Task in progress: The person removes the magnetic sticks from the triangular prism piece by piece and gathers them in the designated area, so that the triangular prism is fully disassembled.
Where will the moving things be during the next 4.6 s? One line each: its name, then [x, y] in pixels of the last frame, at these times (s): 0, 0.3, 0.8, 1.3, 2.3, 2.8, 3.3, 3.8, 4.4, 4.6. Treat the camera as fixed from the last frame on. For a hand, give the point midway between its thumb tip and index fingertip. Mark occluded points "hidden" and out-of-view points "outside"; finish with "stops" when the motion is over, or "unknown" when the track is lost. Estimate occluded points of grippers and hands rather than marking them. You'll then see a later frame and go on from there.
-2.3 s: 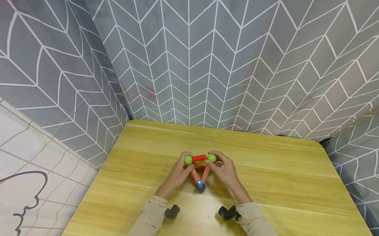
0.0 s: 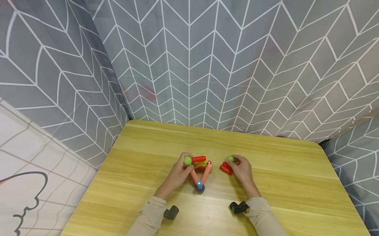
green magnetic ball: [230, 159] [230, 159] hidden hidden [239, 175] stops
short red magnetic stick: [199, 159] [199, 159] [199, 159] [199, 159] [200, 161] [199, 163] [199, 163] [199, 163] [206, 159] [216, 156]
right hand: [227, 159] [228, 158] [230, 155] [223, 150] [192, 164] [189, 165] [190, 165] [190, 165] [197, 159] [208, 154]

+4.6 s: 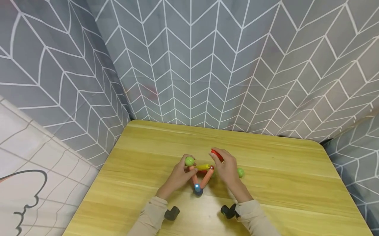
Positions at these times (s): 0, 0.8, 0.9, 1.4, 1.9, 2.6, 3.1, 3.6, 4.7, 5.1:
short red magnetic stick: [217, 155] [237, 154] [238, 155] [239, 156] [236, 158] [236, 160] stops
green magnetic ball: [189, 161] [189, 161] [189, 161] [189, 160] [189, 160] [192, 158] [197, 158] stops
right hand: [209, 152] [232, 153] [234, 154] [234, 156] [231, 158] [228, 154] [206, 157] [193, 160] stops

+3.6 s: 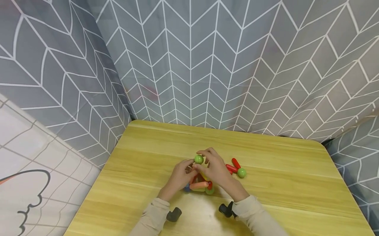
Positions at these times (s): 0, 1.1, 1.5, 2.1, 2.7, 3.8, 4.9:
green magnetic ball: [198, 159] [199, 159] [198, 160] [210, 152] [223, 155] [224, 158] [224, 161]
left hand: [198, 167] [197, 166] [196, 167] [198, 164] [197, 163] [195, 165] [193, 181]
right hand: [193, 161] [193, 162] [192, 162] [205, 152] [219, 155] [221, 158] [205, 164]

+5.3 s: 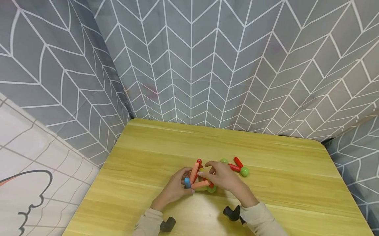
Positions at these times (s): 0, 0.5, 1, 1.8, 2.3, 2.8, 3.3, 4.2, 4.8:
long yellow magnetic stick: [202, 170] [206, 172] [207, 170] [208, 169] [208, 168] [208, 169] [208, 169] [209, 167] [210, 166]

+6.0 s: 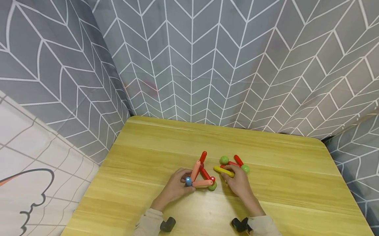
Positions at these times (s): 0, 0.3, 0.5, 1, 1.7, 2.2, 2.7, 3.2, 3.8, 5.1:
magnetic stick-and-ball prism structure: [201, 176] [201, 176] [201, 176] [201, 175] [202, 175] [201, 176] [200, 177] [201, 179] [202, 183] [202, 184]
right hand: [221, 171] [222, 173] [223, 173] [224, 174] [224, 171] [221, 168] [201, 164] [197, 168] [196, 175] [194, 179]

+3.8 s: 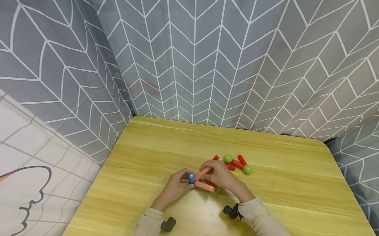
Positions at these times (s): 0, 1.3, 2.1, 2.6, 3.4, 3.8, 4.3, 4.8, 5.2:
magnetic stick-and-ball prism structure: [204, 183] [204, 184] [204, 181] [203, 177] [201, 170] [199, 167] stops
long salmon-pink magnetic stick: [203, 172] [203, 174] [206, 169] [208, 164] [224, 166] [226, 173] stops
right hand: [199, 175] [196, 179] [199, 171] [203, 164] [221, 167] [223, 174] [224, 176] stops

